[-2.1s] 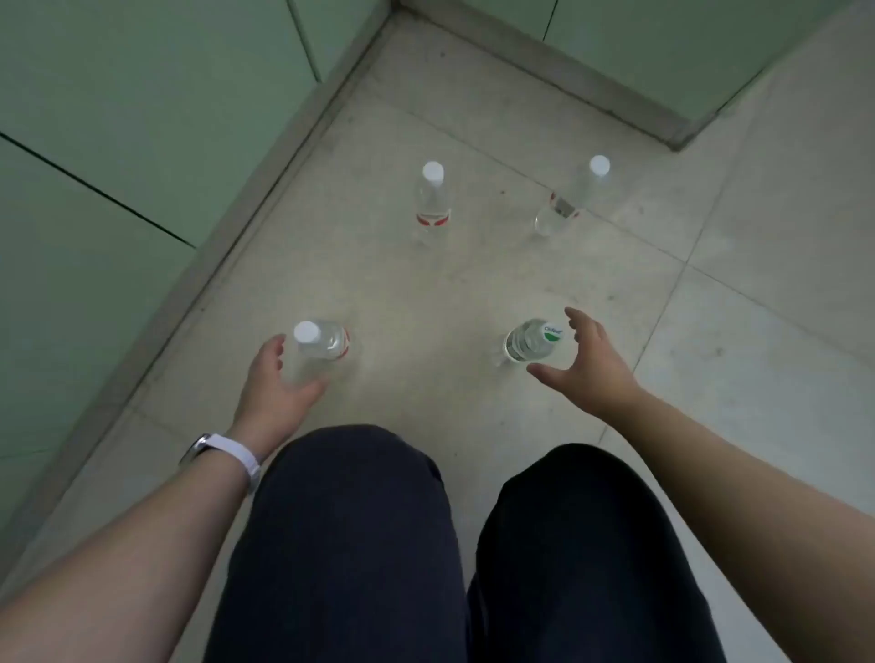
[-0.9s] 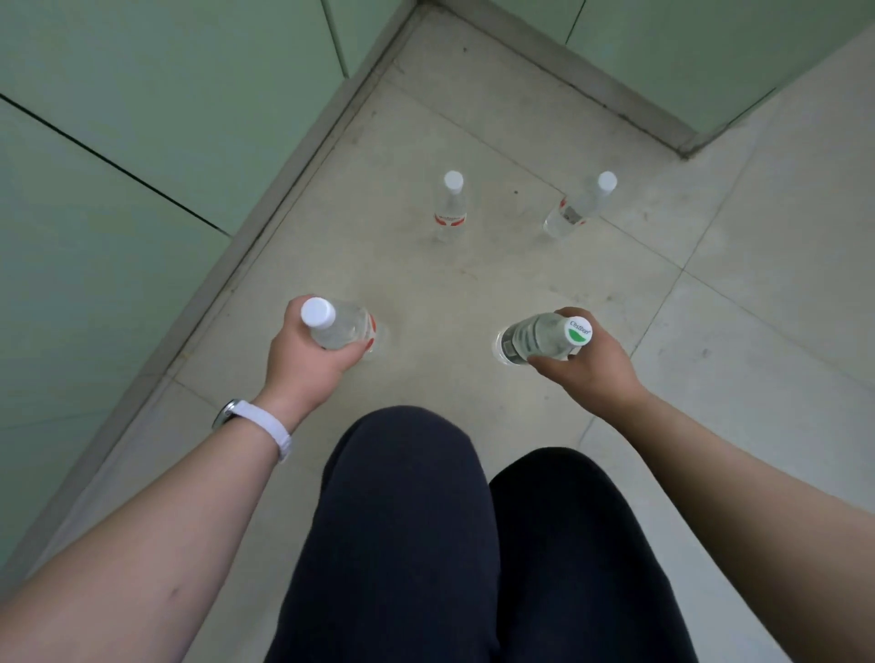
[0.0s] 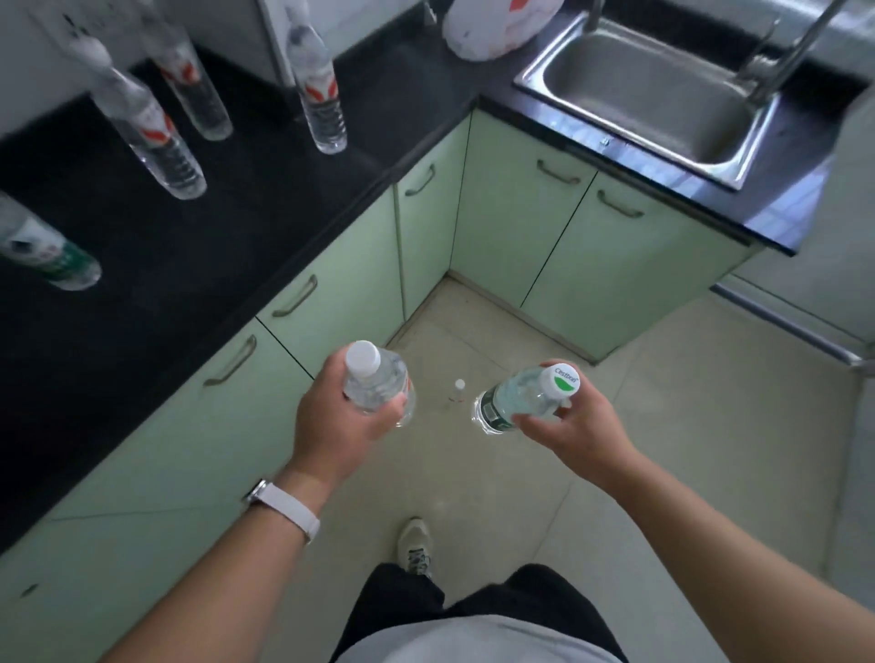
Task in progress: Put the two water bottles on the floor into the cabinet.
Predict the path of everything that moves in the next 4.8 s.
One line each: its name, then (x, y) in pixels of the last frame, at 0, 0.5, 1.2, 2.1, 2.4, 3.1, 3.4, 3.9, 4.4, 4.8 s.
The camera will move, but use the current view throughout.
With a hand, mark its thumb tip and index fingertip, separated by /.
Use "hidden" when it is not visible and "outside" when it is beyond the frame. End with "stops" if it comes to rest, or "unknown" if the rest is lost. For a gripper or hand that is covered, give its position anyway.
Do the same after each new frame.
clear water bottle with red label: (383, 384) (416, 330) outside hidden hidden hidden hidden hidden hidden hidden
clear water bottle with dark green label: (521, 399) (550, 304) (418, 496) hidden hidden hidden hidden hidden hidden hidden
left hand: (405, 394)/(370, 363) (434, 336)/(396, 295) outside unknown
right hand: (518, 420)/(535, 383) (539, 326)/(550, 268) (425, 535)/(382, 479) unknown

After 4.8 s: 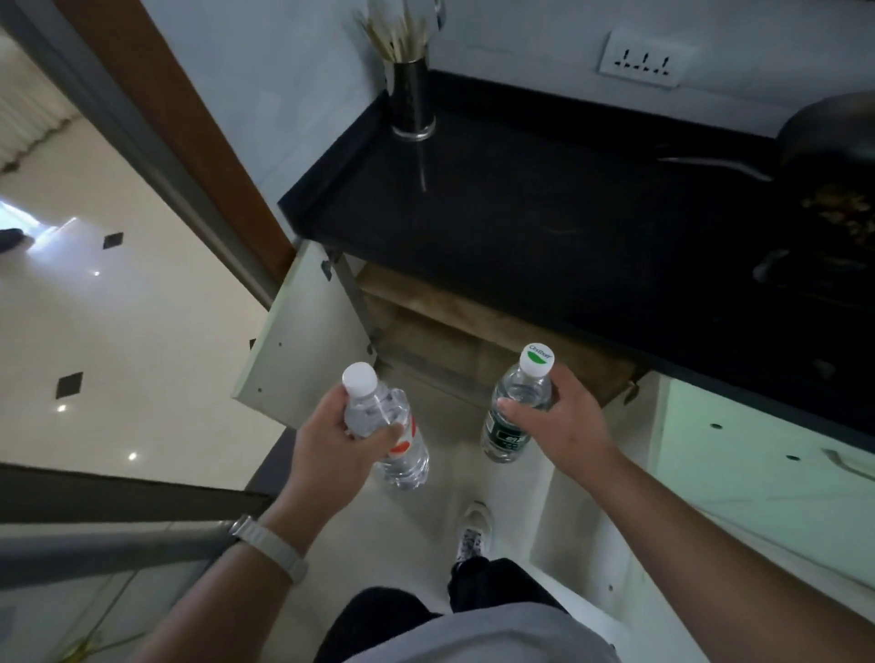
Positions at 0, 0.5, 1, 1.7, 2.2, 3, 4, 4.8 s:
clear water bottle with red label: (387, 429) (424, 368) (448, 371) (491, 353) (505, 327) (517, 315) (571, 303) (577, 303)
clear water bottle with dark green label: (517, 405) (546, 392) (538, 407) (551, 372) (555, 342) (561, 330) (606, 323) (609, 319)
left hand: (398, 431)/(380, 403) (431, 373)/(423, 345) (454, 380)/(452, 354) (494, 356)/(496, 335) (511, 323)/(516, 307) (518, 340)/(505, 311) (564, 327)/(565, 303) (567, 332)/(569, 308)
right hand: (499, 402)/(519, 376) (530, 381)/(561, 363) (531, 399)/(553, 394) (546, 364)/(566, 357) (550, 332)/(569, 325) (534, 349)/(561, 342) (578, 335)/(607, 329) (579, 333)/(608, 327)

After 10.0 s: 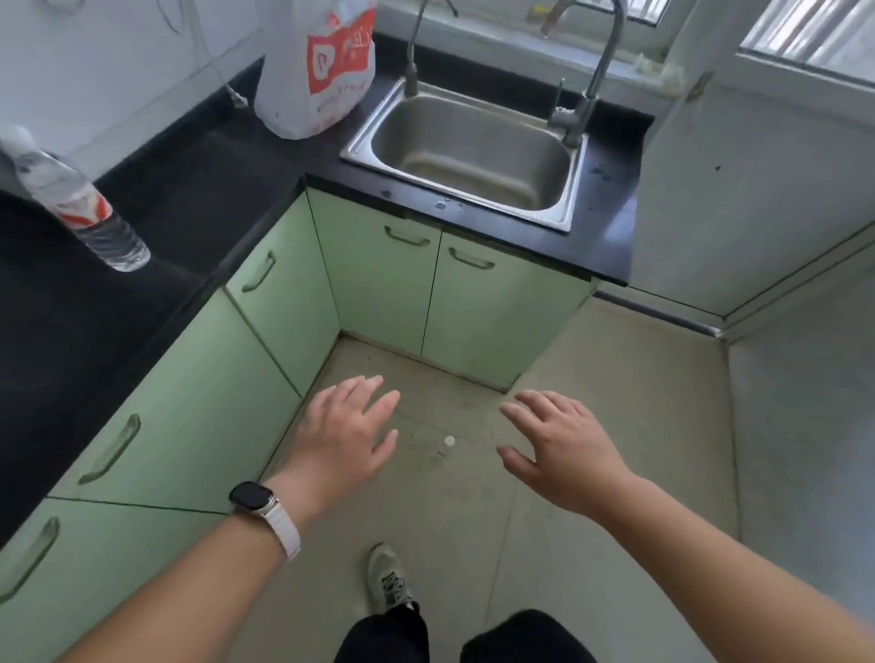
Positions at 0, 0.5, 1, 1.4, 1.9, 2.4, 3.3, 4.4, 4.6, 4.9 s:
clear water bottle with red label: (368, 464) (368, 464) (368, 464) (368, 464) (371, 464) (373, 461) (186, 456) outside outside outside
clear water bottle with red label: (444, 448) (444, 448) (444, 448) (444, 448) (444, 445) (432, 436) (308, 388) outside outside outside
left hand: (388, 435)/(383, 410) (393, 397)/(379, 388) (394, 452)/(379, 451) (381, 467)/(362, 471) (383, 460)/(363, 459) (385, 461)/(366, 456) (201, 459)/(159, 428) outside outside unknown
right hand: (502, 451)/(511, 420) (473, 397)/(473, 384) (455, 432)/(455, 411) (445, 453)/(456, 427) (441, 456)/(446, 436) (430, 446)/(433, 424) (301, 404)/(306, 360) outside outside outside

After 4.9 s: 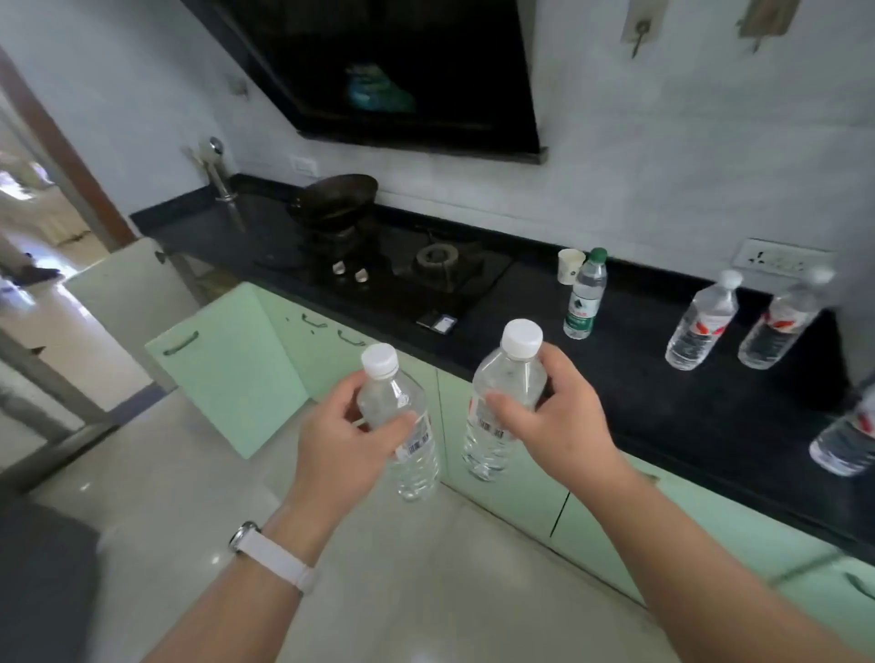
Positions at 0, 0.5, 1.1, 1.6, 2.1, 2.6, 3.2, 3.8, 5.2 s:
clear water bottle with red label: (401, 424) (61, 445) outside (23, 314) (8, 297) outside outside (40, 235) (182, 287)
clear water bottle with red label: (500, 402) (200, 411) (94, 372) (101, 289) (87, 279) (18, 261) (43, 252) (92, 234) (202, 297)
left hand: (412, 417)/(395, 382) (109, 437)/(72, 404) (11, 406)/outside (37, 320)/(16, 309) (22, 301)/(4, 292) outside outside (52, 243)/(54, 235) (188, 294)/(192, 285)
right hand: (489, 398)/(511, 350) (170, 404)/(202, 366) (78, 368)/(82, 344) (82, 287)/(95, 270) (68, 272)/(81, 259) (4, 257)/(16, 242) (37, 249)/(38, 237) (87, 233)/(92, 224) (199, 295)/(209, 290)

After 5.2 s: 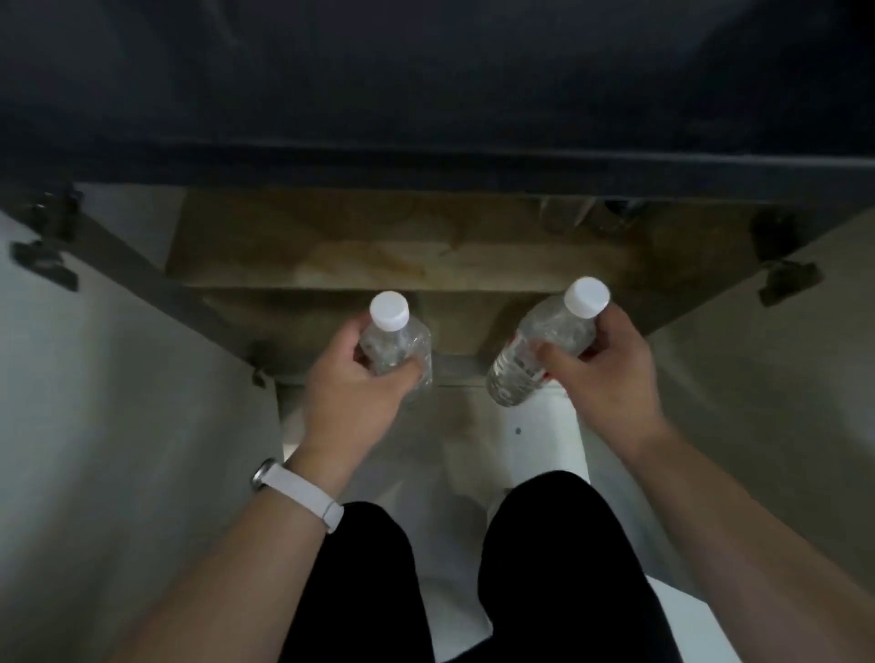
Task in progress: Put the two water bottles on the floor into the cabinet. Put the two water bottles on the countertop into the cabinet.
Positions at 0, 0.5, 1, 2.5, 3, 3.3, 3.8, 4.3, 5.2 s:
clear water bottle with red label: (399, 349) (422, 279) (445, 226) (441, 233) (441, 233) (441, 233) (441, 233) hidden hidden
clear water bottle with red label: (544, 344) (536, 280) (514, 214) (505, 236) (505, 236) (505, 236) (505, 236) hidden hidden
left hand: (426, 361)/(393, 318) (433, 272)/(409, 230) (460, 199)/(440, 163) (406, 400)/(394, 331) unknown
right hand: (533, 344)/(559, 310) (532, 272)/(557, 242) (511, 181)/(543, 142) (552, 407)/(554, 346) unknown

